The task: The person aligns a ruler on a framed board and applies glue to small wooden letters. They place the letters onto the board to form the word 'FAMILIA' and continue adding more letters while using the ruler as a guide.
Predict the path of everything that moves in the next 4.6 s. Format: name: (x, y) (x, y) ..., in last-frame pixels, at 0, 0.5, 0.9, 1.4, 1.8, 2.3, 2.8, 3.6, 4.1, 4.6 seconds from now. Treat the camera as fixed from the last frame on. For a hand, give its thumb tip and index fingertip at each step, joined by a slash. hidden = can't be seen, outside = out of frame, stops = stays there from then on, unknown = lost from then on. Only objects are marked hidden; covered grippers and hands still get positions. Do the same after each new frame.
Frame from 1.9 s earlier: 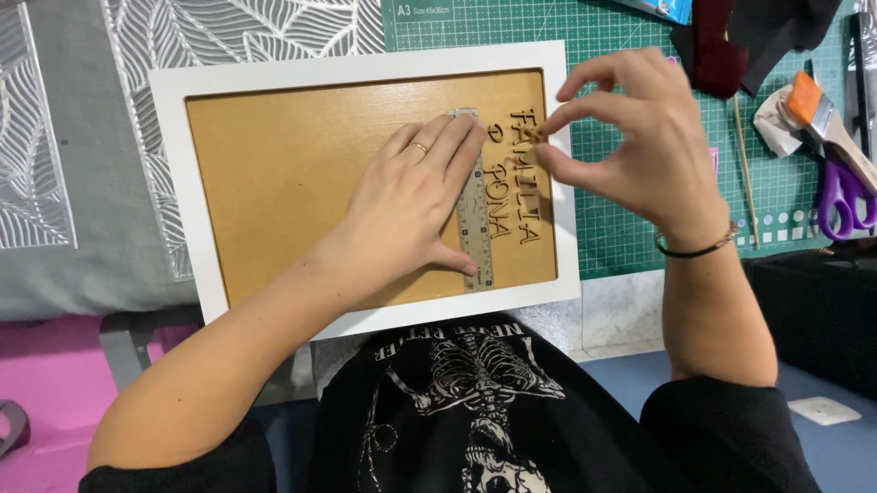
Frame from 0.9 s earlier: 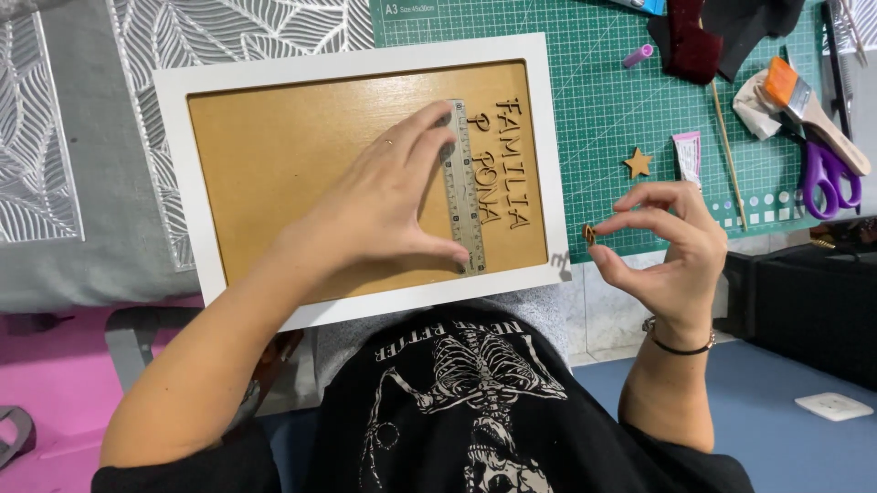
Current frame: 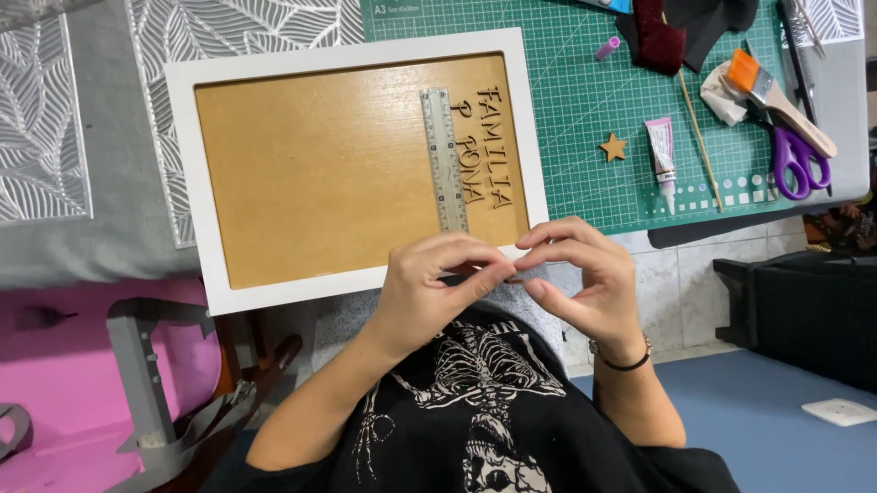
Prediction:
pink glue tube: (663, 159) (663, 159) (663, 159) (663, 159) (665, 146) (687, 266) (608, 283) (597, 291) (597, 297) (596, 300)
left hand: (511, 266)/(509, 264) (500, 247)/(494, 245) (505, 278)/(500, 252) (511, 278)/(508, 260) (503, 283)/(503, 262) (502, 278)/(501, 260) (509, 280)/(508, 269) stops
right hand: (521, 280)/(520, 265) (501, 267)/(519, 259) (515, 271)/(531, 259) (556, 246)/(577, 220) (665, 156)/(675, 150) (674, 275)/(691, 254) (590, 288)/(605, 281) (581, 296)/(597, 289) (575, 303)/(596, 296) (575, 303)/(595, 299)

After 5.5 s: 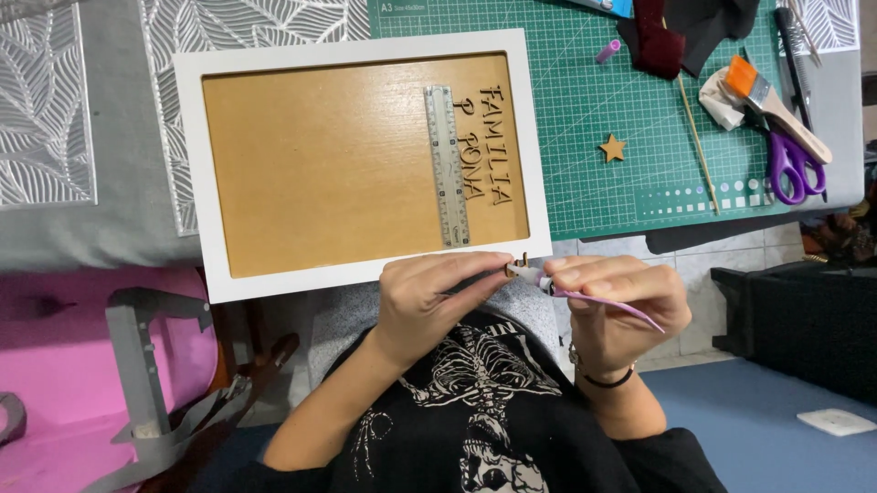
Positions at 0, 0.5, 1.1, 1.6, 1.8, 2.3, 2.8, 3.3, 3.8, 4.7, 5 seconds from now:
pink glue tube: (592, 297) (589, 307) (589, 307) (597, 304) (603, 300) (601, 301) (614, 291) (609, 300) (605, 307) (602, 296) (603, 312)
right hand: (571, 295)/(590, 295) (564, 303)/(588, 303) (565, 304)/(588, 301) (572, 300)/(594, 298) (580, 298)/(600, 295) (577, 299)/(598, 296) (597, 295)/(615, 290) (587, 300)/(609, 295) (582, 306)/(606, 302) (581, 295)/(605, 290) (578, 311)/(603, 305)

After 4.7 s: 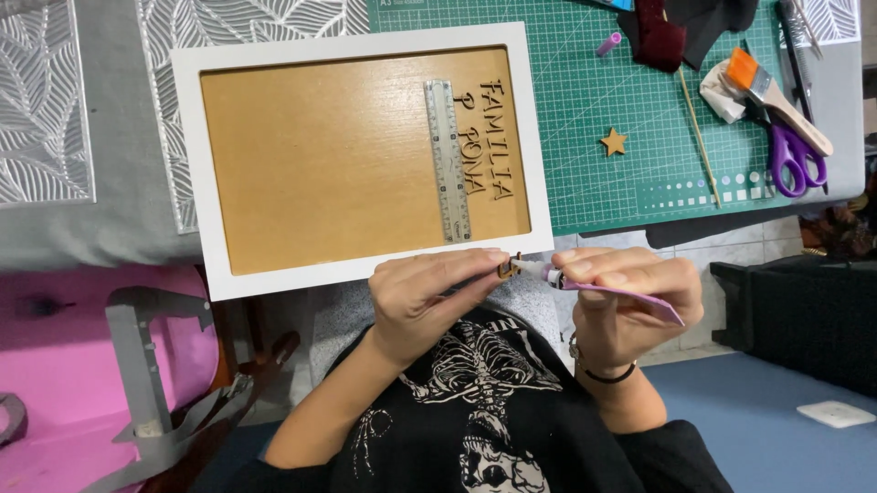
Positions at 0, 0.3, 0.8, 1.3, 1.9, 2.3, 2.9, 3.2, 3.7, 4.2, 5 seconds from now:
small wooden letter E: (508, 266) (508, 265) (509, 266) (511, 271) (511, 272) (513, 272) (513, 270) (510, 266) (521, 241) (530, 226) (527, 229)
pink glue tube: (606, 289) (607, 306) (604, 313) (615, 302) (616, 299) (617, 298) (616, 312) (707, 279) (664, 145) stops
left hand: (502, 276)/(501, 264) (503, 275)/(500, 263) (502, 276)/(500, 264) (504, 280)/(502, 268) (504, 283)/(503, 271) (506, 283)/(504, 271) (507, 281)/(505, 268) (502, 278)/(498, 258) (509, 252)/(515, 231) (517, 234)/(523, 222) (517, 237)/(525, 229)
right hand: (584, 289)/(608, 283) (581, 304)/(606, 299) (578, 312)/(601, 306) (591, 302)/(619, 296) (593, 298)/(618, 293) (599, 297)/(623, 291) (590, 311)/(615, 305) (695, 280)/(720, 267) (671, 135)/(686, 121) (573, 231)/(593, 251) (558, 236)/(543, 237)

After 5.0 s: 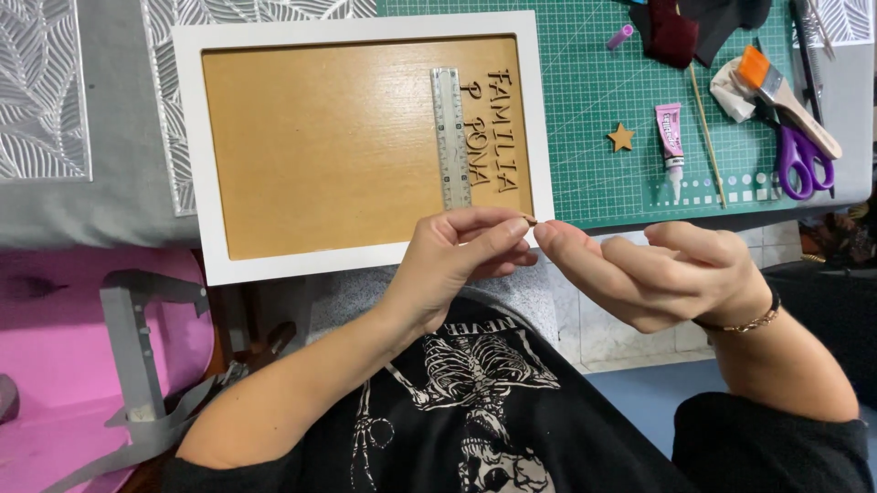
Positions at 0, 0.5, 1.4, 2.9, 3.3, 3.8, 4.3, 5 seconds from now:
small wooden letter E: (529, 220) (574, 152) (522, 119) (469, 103) stops
left hand: (518, 229)/(526, 222) (454, 214)/(446, 107) (454, 204)/(454, 130) (459, 216)/(457, 102) stops
right hand: (560, 228)/(545, 229) (577, 157)/(593, 151) (524, 130)/(537, 113) (474, 109)/(476, 85) (479, 110)/(479, 84) (477, 109)/(477, 92) stops

